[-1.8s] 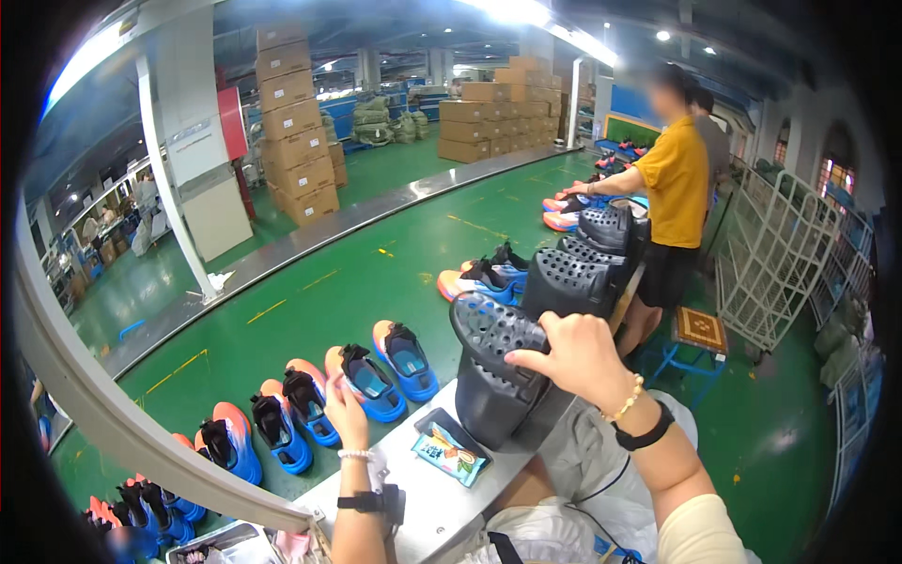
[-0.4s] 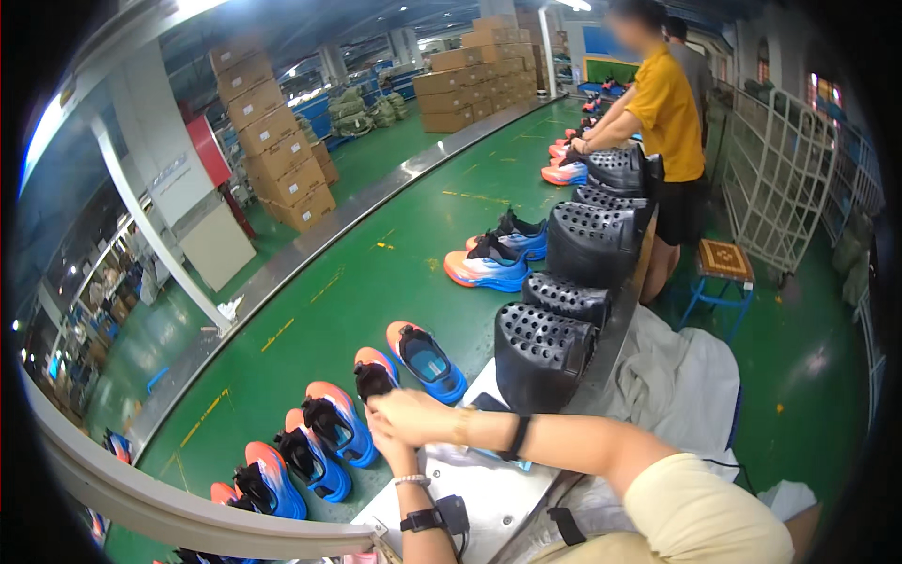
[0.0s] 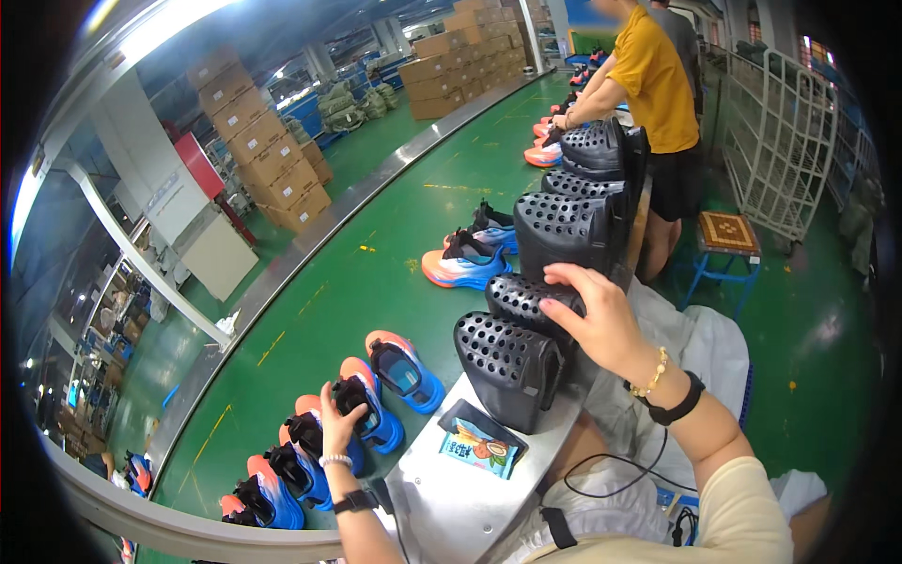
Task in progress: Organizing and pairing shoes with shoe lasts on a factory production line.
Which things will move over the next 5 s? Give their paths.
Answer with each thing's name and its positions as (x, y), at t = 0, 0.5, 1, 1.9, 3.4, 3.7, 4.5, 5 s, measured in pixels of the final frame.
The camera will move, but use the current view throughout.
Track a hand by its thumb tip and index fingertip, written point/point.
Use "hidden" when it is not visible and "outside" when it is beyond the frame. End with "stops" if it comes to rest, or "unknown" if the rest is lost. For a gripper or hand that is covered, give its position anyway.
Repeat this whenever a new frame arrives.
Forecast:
black perforated shoe last: (533, 300) (533, 310) (538, 264) hidden hidden hidden hidden hidden
blue and orange sneaker: (369, 405) (370, 410) (345, 425) stops
blue and orange sneaker: (404, 371) (404, 371) (404, 371) (380, 384) (360, 397) stops
blue and orange sneaker: (464, 265) (464, 265) (464, 265) (464, 265) (464, 265) (464, 265) (464, 265) (430, 281)
blue and orange sneaker: (488, 231) (488, 231) (488, 231) (488, 231) (488, 231) (488, 231) (488, 231) (472, 260)
left hand: (359, 409)/(330, 386) (365, 414)/(342, 396) (339, 408)/(321, 399) (423, 409)/(403, 401) (226, 374)/(226, 368) (408, 364)/(404, 363) (445, 330)/(440, 312) (488, 295)/(475, 262)
right hand: (546, 307)/(552, 275) (554, 335)/(566, 289) (550, 326)/(564, 270) (397, 378)/(401, 377) (463, 526)/(460, 535) outside/(514, 562) (786, 478)/(771, 477) (769, 360)/(746, 378)

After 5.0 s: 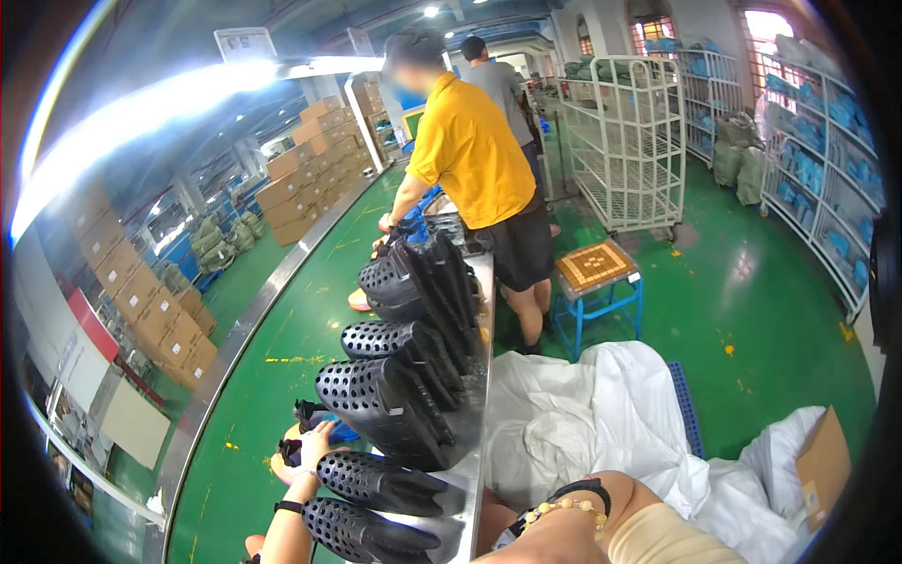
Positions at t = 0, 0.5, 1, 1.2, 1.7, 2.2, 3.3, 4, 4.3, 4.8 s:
black perforated shoe last: (355, 533) (342, 521) (332, 523) (279, 544) hidden hidden hidden hidden hidden hidden
black perforated shoe last: (378, 479) (378, 479) (378, 479) (378, 479) (378, 479) (378, 479) (378, 479) (369, 460) stops
blue and orange sneaker: (293, 454) (291, 535) (287, 548) (289, 550) (287, 554) (284, 550) (292, 556) (295, 559) stops
blue and orange sneaker: (324, 423) (300, 503) (294, 526) stops
left hand: (353, 450)/(332, 420) (324, 523)/(312, 515) (298, 538)/(257, 518) outside outside outside/(306, 562) (292, 555)/(266, 539) outside/(282, 558) outside/(275, 563) outside/(273, 553)
right hand: outside (348, 548)/(375, 515) (343, 551)/(372, 513) outside/(314, 540) (288, 550)/(285, 529) (291, 548)/(297, 542) (361, 487)/(360, 459) (392, 486)/(385, 444) (397, 488)/(391, 444) (396, 489)/(396, 444)

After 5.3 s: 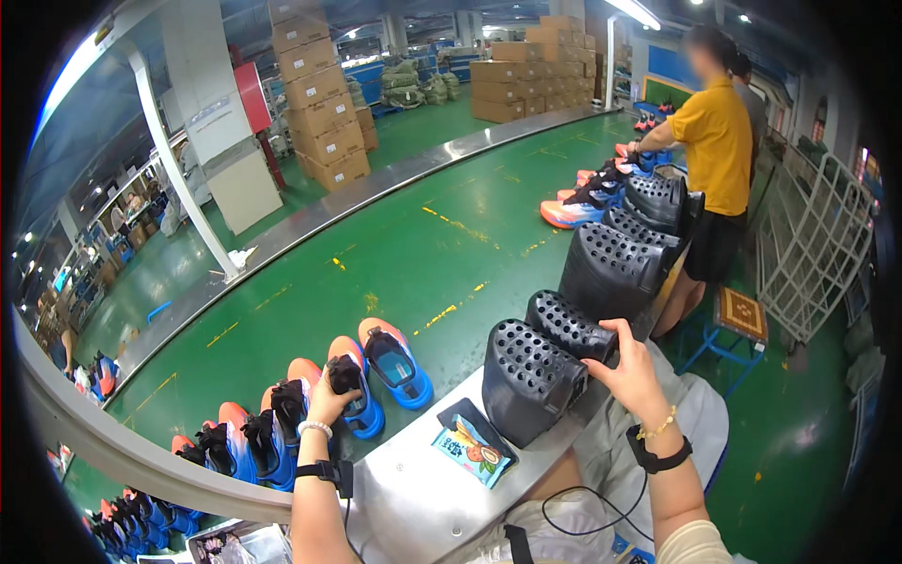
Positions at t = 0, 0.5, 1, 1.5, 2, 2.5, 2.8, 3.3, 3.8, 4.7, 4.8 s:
black perforated shoe last: (571, 326) (462, 331) hidden hidden hidden hidden hidden hidden hidden hidden hidden
blue and orange sneaker: (354, 388) (319, 421) stops
blue and orange sneaker: (395, 362) (395, 362) (375, 367) (373, 364) (375, 357) (371, 395) stops
left hand: (361, 395)/(341, 360) (361, 386)/(357, 379) (408, 408)/(388, 389) (404, 405)/(385, 393) (408, 399)/(390, 384) (183, 331)/(186, 314) (394, 401)/(399, 393) (448, 436)/(441, 427) (451, 447)/(447, 436) (466, 454)/(463, 440) (465, 454)/(464, 440)
right hand: (584, 364)/(606, 326) (481, 378)/(509, 330) (381, 374)/(389, 363) (383, 372)/(389, 365) (371, 356)/(381, 357) (407, 532)/(398, 546) (480, 542)/(479, 528) (490, 470)/(506, 450) (506, 445)/(509, 440) (486, 443)/(491, 442) (485, 443)/(491, 442)

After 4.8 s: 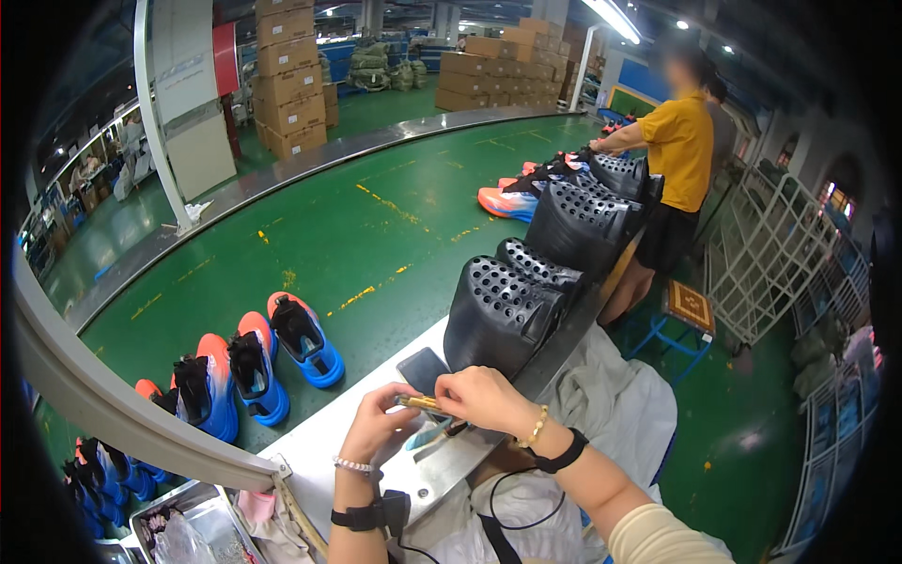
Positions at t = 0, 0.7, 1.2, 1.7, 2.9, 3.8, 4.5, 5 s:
light blue snack packet: (427, 416) (428, 410) (430, 411) (429, 400) (625, 497) hidden hidden (524, 400)
left hand: (419, 414)/(417, 399) (419, 413)/(421, 391) (416, 406)/(416, 396) (414, 403)/(420, 390) (376, 379)/(392, 371) (387, 365)/(402, 358) (397, 362)/(406, 355) (400, 357)/(411, 352)
right hand: (442, 398)/(448, 399) (440, 393)/(445, 389) (446, 391)/(451, 387) (442, 383)/(444, 378) (590, 522)/(554, 525) (628, 501)/(612, 501) (633, 468)/(614, 477) (517, 414)/(510, 388)

